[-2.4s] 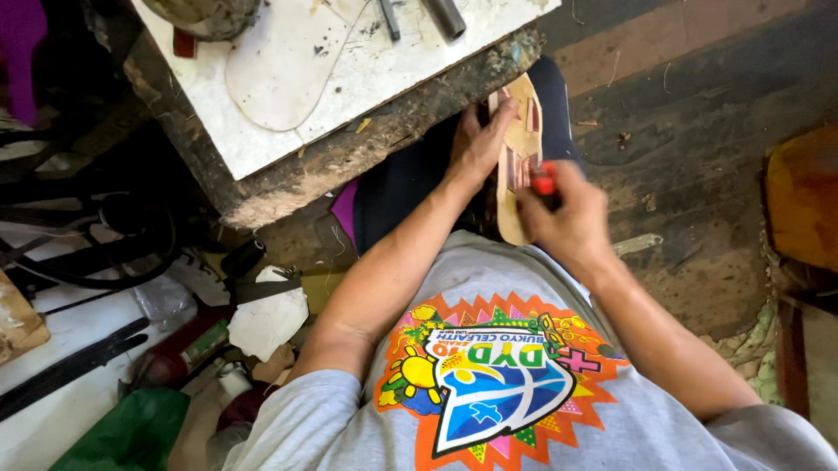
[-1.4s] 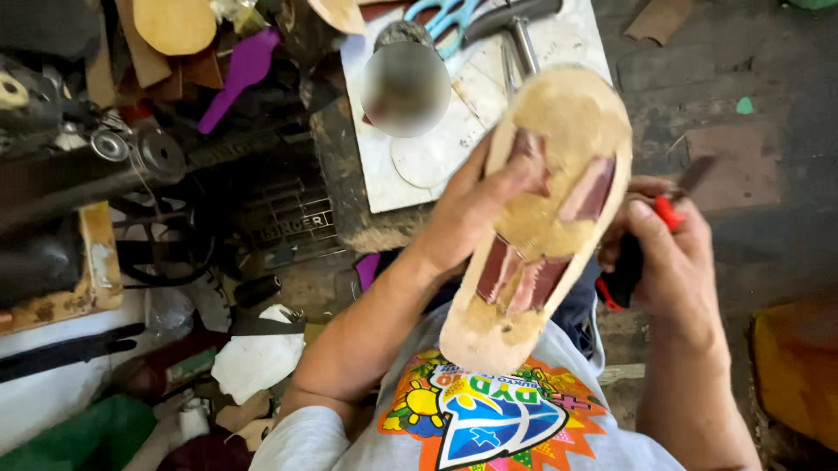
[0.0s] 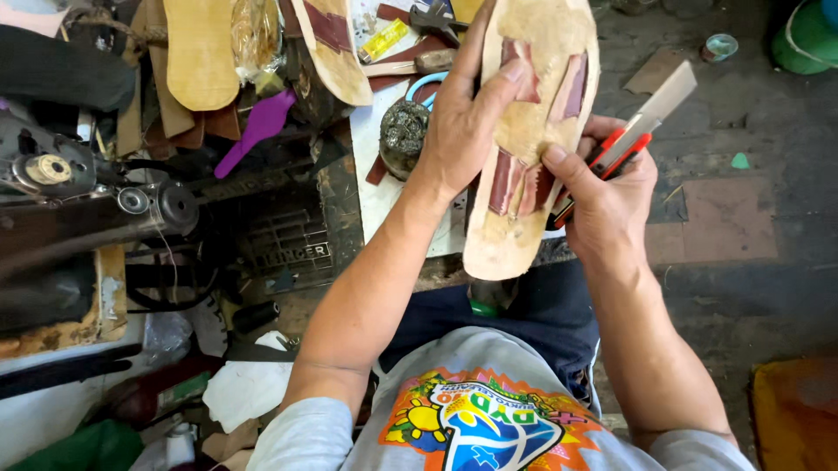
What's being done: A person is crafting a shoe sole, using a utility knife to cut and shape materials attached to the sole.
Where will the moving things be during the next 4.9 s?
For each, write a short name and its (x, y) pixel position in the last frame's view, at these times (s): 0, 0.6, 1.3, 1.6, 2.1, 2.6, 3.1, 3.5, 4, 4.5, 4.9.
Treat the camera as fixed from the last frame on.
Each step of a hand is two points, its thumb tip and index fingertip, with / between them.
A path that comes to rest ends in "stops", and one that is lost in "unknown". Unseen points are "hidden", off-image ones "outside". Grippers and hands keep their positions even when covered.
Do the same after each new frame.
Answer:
tan sandal with trimmed maroon straps: (530, 131) (527, 139) (539, 128) (481, 16) (441, 28) (409, 93) (409, 93) (409, 93) hidden hidden hidden
tan sandal with maroon strap tabs: (333, 46) (333, 46) (333, 46) (333, 46) (317, 23) (308, 38) (341, 247) (436, 344) (445, 387) stops
red and black utility knife: (621, 147) (656, 133) (628, 150) (557, 12) (522, 31) (565, 79) (553, 189) (504, 248) (496, 319) (502, 357) (494, 361)
left hand: (514, 64)/outside (513, 95)/outside (546, 151)/(494, 28) outside outside (302, 25)/outside (285, 270)/(286, 251) (403, 360)/(396, 297) (403, 398)/(391, 334) (392, 387)/(380, 330) (397, 388)/(376, 329)
right hand: (549, 149)/(571, 130) (570, 130)/(612, 109) (554, 164)/(600, 73) (516, 11)/(535, 4) (494, 30)/(536, 40) (562, 48)/(553, 24) (548, 210)/(540, 144) (501, 287)/(492, 256) (501, 344)/(504, 324) (509, 381)/(520, 345) (498, 381)/(520, 355)

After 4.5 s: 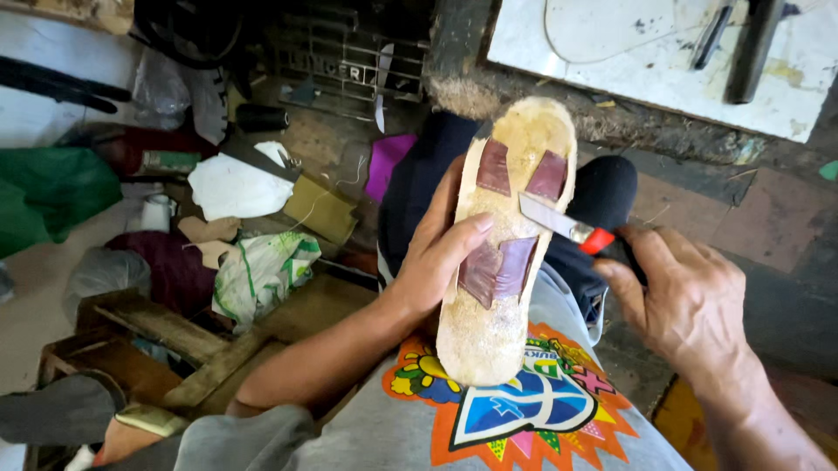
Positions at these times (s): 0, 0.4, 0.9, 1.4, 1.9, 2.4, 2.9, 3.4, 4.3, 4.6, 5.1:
tan sandal with maroon strap tabs: (507, 242) (507, 244) (506, 245) (500, 242) (496, 237) (498, 237) (492, 237) (491, 235) stops
red and black utility knife: (597, 241) (588, 241) (582, 239) (568, 219) (584, 235) (570, 220) (576, 229) (568, 209) (583, 208) (577, 202) (580, 194)
left hand: (485, 218)/(480, 152) (487, 222)/(477, 150) (485, 221)/(471, 149) (486, 220)/(473, 147) (478, 211)/(475, 140) (477, 210)/(473, 140) (474, 205)/(476, 136) (474, 207)/(469, 140) stops
right hand: (599, 267)/(622, 237) (586, 262)/(620, 247) (581, 259)/(610, 253) (569, 241)/(598, 229) (589, 254)/(610, 244) (574, 239)/(602, 229) (585, 248)/(600, 232) (574, 228)/(598, 223) (591, 227)/(611, 221) (583, 221)/(614, 227) (585, 213)/(613, 210)

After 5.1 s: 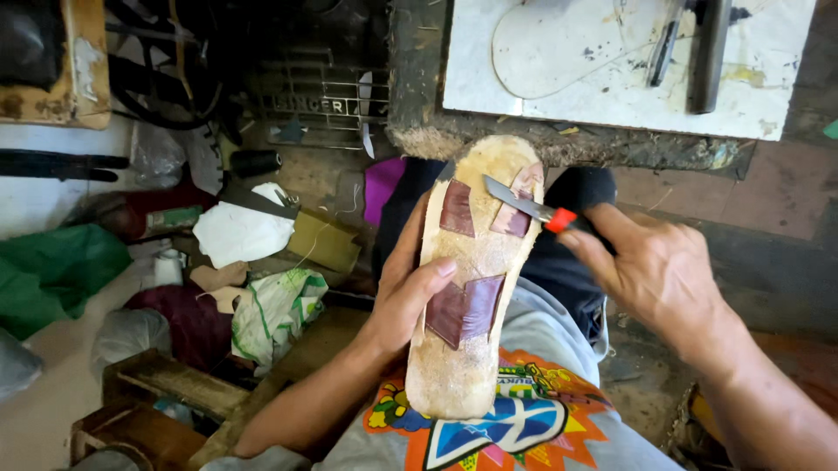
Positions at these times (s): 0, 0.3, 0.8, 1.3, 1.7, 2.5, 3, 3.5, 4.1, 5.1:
tan sandal with maroon strap tabs: (473, 277) (472, 275) (468, 273) (467, 279) (474, 281) (474, 283) (472, 287) (471, 285) (470, 295) (478, 284)
red and black utility knife: (560, 220) (558, 213) (608, 145) (483, 175) (577, 124) (589, 95) (496, 174) (485, 185) (581, 230) (574, 235)
left hand: (446, 262)/(438, 189) (445, 263)/(438, 191) (445, 259)/(439, 187) (443, 265)/(443, 191) (449, 264)/(444, 189) (448, 269)/(444, 194) (453, 268)/(450, 194) (450, 267)/(449, 197) (470, 216)/(477, 189) (529, 163)/(510, 191)
right hand: (567, 240)/(596, 231) (567, 233)/(595, 224) (569, 198)/(589, 176) (524, 189)/(529, 171) (569, 171)/(597, 178) (610, 142)/(642, 140) (521, 192)/(533, 191) (518, 198)/(537, 190) (586, 261)/(600, 229) (575, 260)/(594, 228)

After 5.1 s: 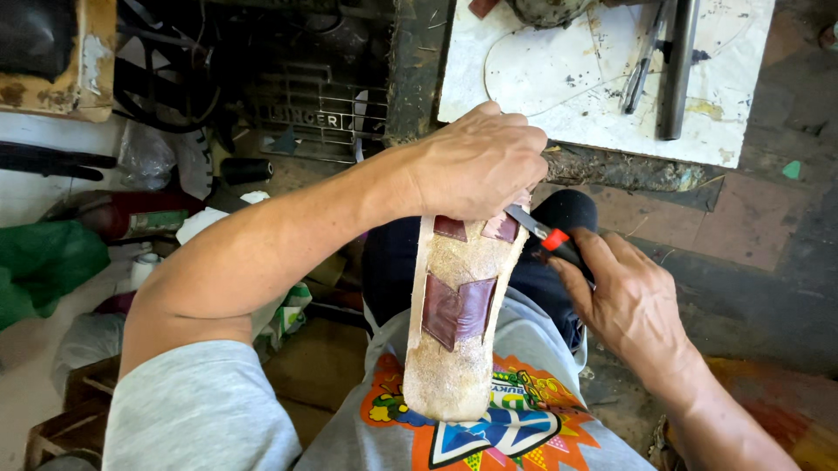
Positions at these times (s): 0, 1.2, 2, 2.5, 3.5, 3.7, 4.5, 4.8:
tan sandal with maroon strap tabs: (463, 281) (468, 277) (470, 280) (470, 280) (495, 279) stops
red and black utility knife: (555, 241) (791, 131) (805, 91) (772, 213) (533, 286) (534, 288) (531, 275) (536, 268)
white sole-shaped template: (550, 68) (550, 68) (612, 85) (606, 93) stops
left hand: (515, 170)/(497, 195) (520, 160)/(503, 181) (561, 155)/(568, 119) (417, 177)/(420, 154) (437, 218)/(459, 184) stops
right hand: (555, 264)/(574, 235) (801, 139)/(798, 162) (809, 74)/(817, 128) (744, 182)/(731, 187) (545, 308)/(543, 272) (545, 308)/(545, 272) (538, 296)/(543, 257) (540, 291)/(549, 247)

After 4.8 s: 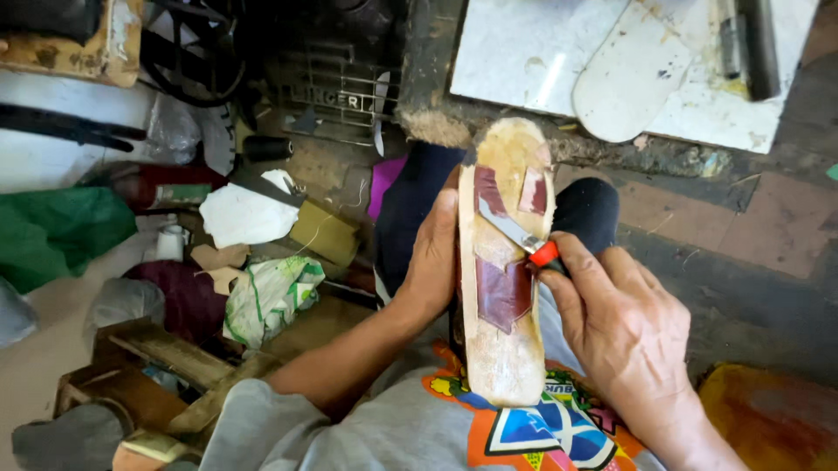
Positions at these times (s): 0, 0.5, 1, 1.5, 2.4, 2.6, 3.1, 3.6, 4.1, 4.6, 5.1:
red and black utility knife: (543, 254) (535, 250) (539, 251) (523, 224) (541, 240) (534, 187) (539, 227) (523, 198) (594, 196) (600, 210) (610, 211)
left hand: (445, 195)/(472, 164) (449, 198)/(477, 165) (450, 202)/(468, 168) (451, 199)/(477, 165) (451, 199)/(477, 166) (448, 202)/(470, 167) (452, 201)/(469, 164) (452, 200)/(475, 167) (465, 183)/(466, 137) (464, 166)/(463, 186) (483, 150)/(464, 170)
right hand: (546, 276)/(559, 233) (540, 274)/(550, 228) (538, 278)/(554, 226) (530, 252)/(541, 203) (539, 258)/(553, 206) (537, 220)/(554, 175) (541, 247)/(550, 198) (528, 227)/(545, 174) (612, 218)/(597, 195) (619, 226)/(593, 236) (626, 224)/(596, 254)

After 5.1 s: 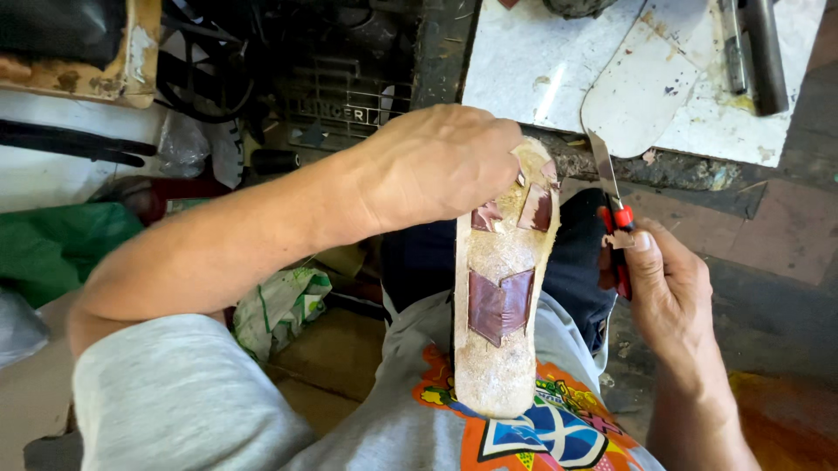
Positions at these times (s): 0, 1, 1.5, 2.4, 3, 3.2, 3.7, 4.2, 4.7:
red and black utility knife: (618, 218) (610, 221) (605, 225) (633, 208) (669, 200) (666, 199) stops
left hand: (491, 160)/(473, 179) (492, 168)/(470, 166) (508, 142)/(490, 142) (452, 78)/(438, 96) (557, 130)/(554, 150) (520, 138)/(530, 155) (544, 146)/(535, 160) (550, 151)/(535, 158) (588, 158)/(603, 171)
right hand: (635, 231)/(605, 261) (629, 234)/(600, 254) (624, 235)/(594, 250) (642, 223)/(612, 229) (632, 223)/(630, 202) (629, 220)/(626, 203) stops

